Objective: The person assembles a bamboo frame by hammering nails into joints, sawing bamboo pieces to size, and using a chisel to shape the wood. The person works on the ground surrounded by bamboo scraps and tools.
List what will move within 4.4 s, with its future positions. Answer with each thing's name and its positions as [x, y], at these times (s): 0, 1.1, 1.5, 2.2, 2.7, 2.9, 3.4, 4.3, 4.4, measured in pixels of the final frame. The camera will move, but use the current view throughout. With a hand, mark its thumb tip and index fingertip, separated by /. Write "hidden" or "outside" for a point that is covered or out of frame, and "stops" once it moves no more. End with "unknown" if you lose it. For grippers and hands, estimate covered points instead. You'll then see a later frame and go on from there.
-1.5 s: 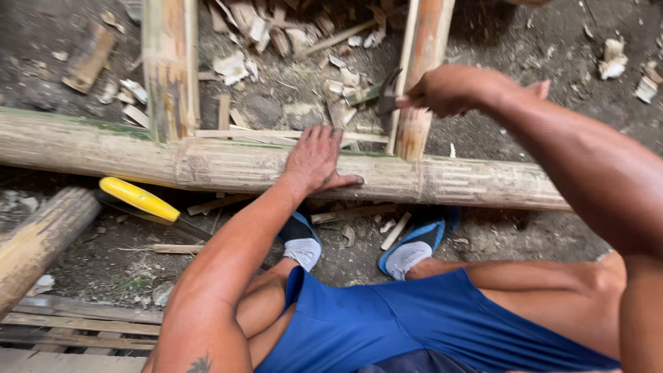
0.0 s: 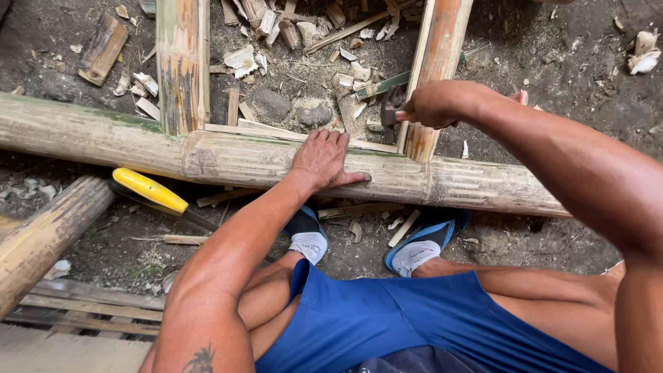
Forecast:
claw hammer: [402, 115] [438, 12] [423, 66] [420, 76] [407, 105] [395, 106] [233, 119] [265, 42] [261, 45]
left hand: [366, 179]/[342, 135] [358, 199]/[341, 136] [357, 199]/[341, 136] [359, 201]/[342, 137] [360, 202]/[343, 137] [352, 199]/[339, 132] [302, 199]/[289, 139] [304, 197]/[293, 133] [304, 196]/[293, 133]
right hand: [409, 116]/[415, 122] [427, 46]/[426, 55] [426, 67]/[429, 73] [433, 74]/[433, 79] [400, 117]/[423, 128] [390, 109]/[400, 104] [242, 128]/[227, 114] [267, 53]/[264, 55] [264, 53]/[262, 54]

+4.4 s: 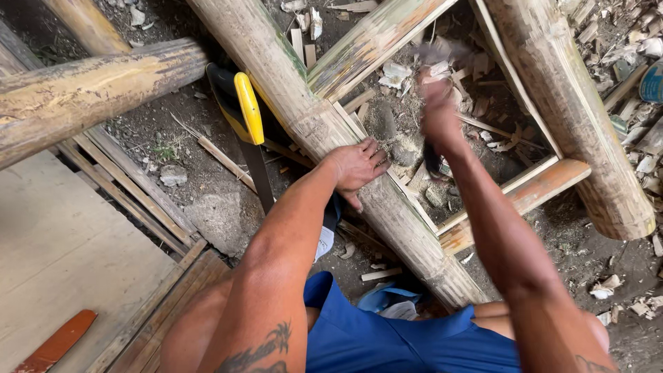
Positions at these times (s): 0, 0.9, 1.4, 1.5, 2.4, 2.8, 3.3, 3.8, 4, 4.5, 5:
claw hammer: [433, 88] [456, 83] [392, 123] [423, 105] [438, 128] [457, 147] [470, 140] [423, 166] [488, 140] [435, 157] [422, 167]
thin bamboo strip: [386, 166] [389, 162] [391, 167] [392, 172] [398, 175] [399, 169] [404, 168] [404, 171] [405, 170] [402, 169] [397, 173]
left hand: [359, 211]/[387, 158] [359, 211]/[386, 157] [358, 213]/[386, 163] [357, 210]/[386, 160] [363, 206]/[385, 152] [371, 183]/[371, 139] [371, 182]/[370, 139] [372, 182]/[373, 139] [372, 182]/[371, 140] [372, 182]/[374, 139] [370, 181]/[367, 140]
right hand: [430, 96]/[426, 93] [427, 108]/[420, 106] [397, 126]/[392, 124] [413, 112]/[409, 110] [437, 135]/[434, 130] [481, 139]/[475, 143] [466, 148]/[460, 146] [470, 141]/[464, 150] [476, 144]/[465, 154] [437, 159]/[437, 172] [426, 174]/[423, 176]

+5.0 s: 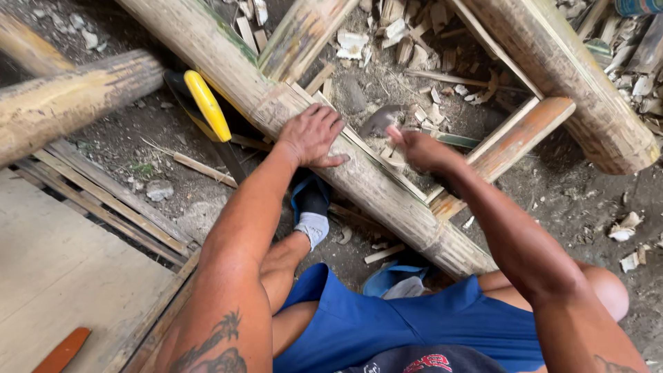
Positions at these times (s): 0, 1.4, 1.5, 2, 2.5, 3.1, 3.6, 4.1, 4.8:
claw hammer: [397, 137] [309, 155] [304, 163] hidden hidden hidden hidden hidden hidden
yellow-handled hand saw: [220, 141] [204, 171] [202, 175] [202, 175] [202, 175] [202, 175] [202, 175] [202, 175] hidden
left hand: [345, 160]/[337, 120] [211, 170]/[186, 156] [209, 167]/[192, 155] outside unknown
right hand: [402, 143]/[400, 146] [307, 170]/[320, 165] [300, 184]/[320, 176] unknown

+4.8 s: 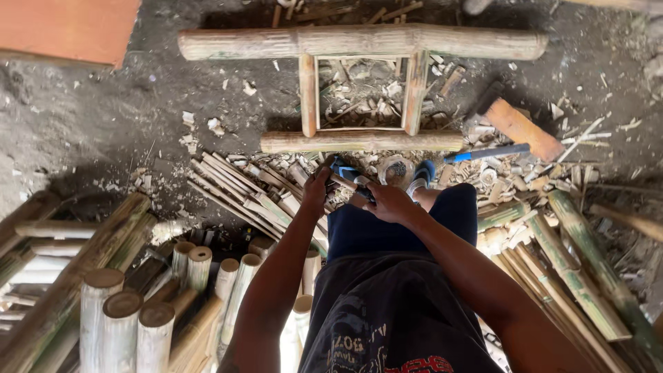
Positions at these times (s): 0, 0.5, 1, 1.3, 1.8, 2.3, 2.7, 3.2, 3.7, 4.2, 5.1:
claw hammer: [350, 184] [371, 167] [378, 122] [358, 122] [358, 105] [335, 139] [338, 160] [327, 161] [328, 163] [337, 159] [337, 159]
can of nails: [321, 183] [321, 183] [321, 183] [321, 183] [321, 183] [318, 181] [287, 121] [292, 121] stops
flat bamboo slat: hidden hidden hidden hidden hidden [311, 189] [311, 189] [311, 189] [309, 189] [308, 155] [329, 119]
left hand: [326, 168]/[331, 172] [354, 151]/[361, 153] [337, 123]/[333, 121] [314, 123]/[293, 115] [320, 123]/[306, 119] [308, 177]/[308, 174] [278, 125]/[274, 120] [282, 153]/[284, 156] [309, 184]/[302, 183] [330, 150]/[336, 139] [331, 126]/[339, 126]
right hand: [365, 206]/[367, 182] [394, 184]/[399, 171] [394, 131]/[398, 128] [369, 134]/[374, 124] [361, 126]/[366, 118] [343, 157]/[344, 149] [345, 165]/[340, 158] [334, 164]/[331, 159] [342, 165]/[340, 161] [354, 142]/[354, 133] [336, 136]/[338, 134]

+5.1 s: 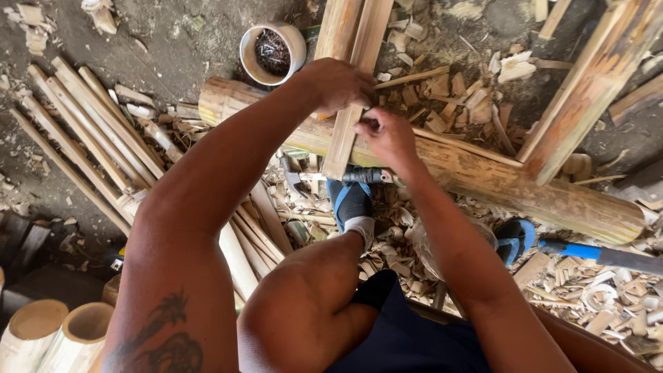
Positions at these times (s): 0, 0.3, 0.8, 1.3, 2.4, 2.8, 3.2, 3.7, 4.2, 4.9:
flat bamboo slat: [359, 78] [359, 74] [362, 69] [387, 62] outside outside outside outside outside outside
blue-handled machete: [611, 257] [611, 257] [611, 257] [611, 257] outside outside outside outside outside outside
left hand: [353, 103]/[371, 109] [353, 120]/[369, 103] [350, 125]/[367, 104] [363, 128]/[375, 104] outside/[660, 159] outside outside [645, 236]/[627, 216] [628, 224]/[627, 208] [618, 219]/[617, 191]
right hand: [357, 128]/[363, 125] [370, 119]/[370, 124] [397, 99]/[389, 110] [578, 100]/[582, 95] [640, 261]/outside outside [658, 232]/outside outside outside [643, 228]/[652, 232]

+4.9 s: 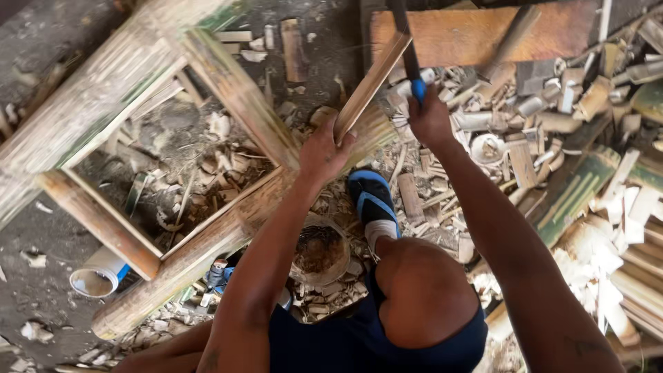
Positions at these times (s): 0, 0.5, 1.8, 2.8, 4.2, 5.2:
claw hammer: [218, 276] [218, 276] [218, 276] [186, 252] [108, 160] [98, 162]
flat bamboo slat: [370, 87] [194, 121] [118, 220] [103, 214] [118, 181] [107, 180]
blue-handled machete: [407, 47] [385, 101] stops
left hand: [350, 136]/[336, 118] [193, 128]/[185, 117] [117, 266]/[114, 261] [82, 262]/[77, 261] [142, 194]/[117, 178] [133, 192]/[105, 179]
right hand: [410, 98]/[422, 92] [290, 133]/[294, 124] [163, 240]/[166, 232] [201, 248]/[190, 242] [125, 166]/[123, 159] [119, 171]/[129, 167]

